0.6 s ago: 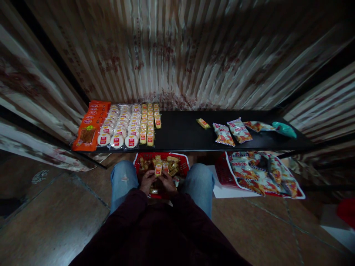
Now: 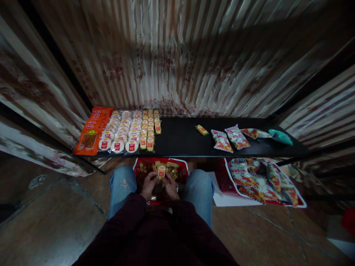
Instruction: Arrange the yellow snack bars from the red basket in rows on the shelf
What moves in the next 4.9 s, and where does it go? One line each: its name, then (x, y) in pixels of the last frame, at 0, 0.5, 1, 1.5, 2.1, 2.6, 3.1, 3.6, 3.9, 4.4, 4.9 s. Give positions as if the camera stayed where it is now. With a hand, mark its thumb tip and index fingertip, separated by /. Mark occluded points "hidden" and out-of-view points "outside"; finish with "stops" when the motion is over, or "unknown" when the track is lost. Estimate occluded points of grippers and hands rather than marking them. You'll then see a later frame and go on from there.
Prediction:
yellow snack bar with red label: (161, 172) (164, 162) (165, 151) (165, 145) (163, 138) (161, 133) (159, 132) stops
left hand: (160, 177)/(158, 175) (161, 169)/(160, 167) (160, 159)/(162, 156) (161, 155)/(162, 149) (161, 150)/(163, 144) (161, 147)/(163, 140) (161, 143)/(163, 137) (162, 141)/(162, 136) stops

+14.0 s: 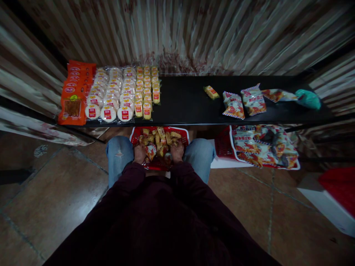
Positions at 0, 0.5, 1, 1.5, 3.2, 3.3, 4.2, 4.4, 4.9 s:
yellow snack bar with red label: hidden hidden hidden (158, 151) (157, 143) (157, 143) (153, 147) (154, 147) (155, 144)
right hand: (174, 144)/(176, 141) (171, 147)/(172, 144) (166, 150)/(168, 148) (160, 155)/(159, 156) unknown

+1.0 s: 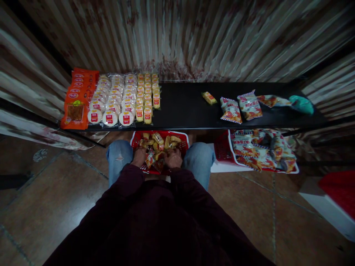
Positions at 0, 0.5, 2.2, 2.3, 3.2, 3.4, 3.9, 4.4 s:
yellow snack bar with red label: hidden (158, 155) (157, 147) (156, 146) (153, 151) (154, 151) (155, 147) (159, 144)
right hand: (165, 154)/(167, 152) (160, 158)/(159, 160) unknown

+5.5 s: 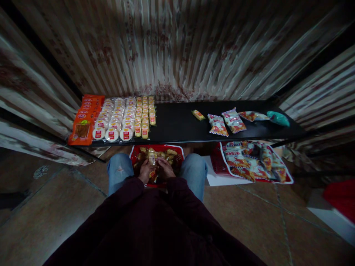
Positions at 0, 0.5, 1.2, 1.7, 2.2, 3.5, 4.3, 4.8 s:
yellow snack bar with red label: (152, 158) (152, 160) (152, 162) (156, 161) (159, 157) (157, 130) (154, 124) (154, 124)
left hand: (153, 162)/(152, 159) (152, 165)/(151, 163) (152, 165)/(151, 162) (155, 163)/(155, 160) (156, 162)/(156, 157) (155, 141)/(156, 132) (157, 138)/(159, 128) (156, 138)/(158, 127)
right hand: (159, 161)/(158, 159) (158, 162)/(156, 160) (156, 163)/(154, 161) (159, 161)/(157, 162) (159, 160)/(160, 156) (159, 134)/(159, 130) (157, 129)/(156, 126) (157, 128)/(156, 125)

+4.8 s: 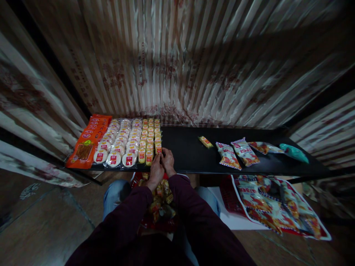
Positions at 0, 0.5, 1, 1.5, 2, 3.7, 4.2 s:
left hand: (160, 166)/(162, 154) (160, 167)/(163, 155) (160, 169)/(163, 158) (159, 187)/(163, 176) (150, 214)/(153, 209) (153, 196)/(152, 191) (156, 194)/(154, 192)
right hand: (162, 154)/(161, 150) (162, 156)/(161, 151) (163, 159)/(162, 154) (161, 180)/(156, 172) (160, 203)/(155, 199) (157, 196)/(157, 193) (159, 197)/(159, 192)

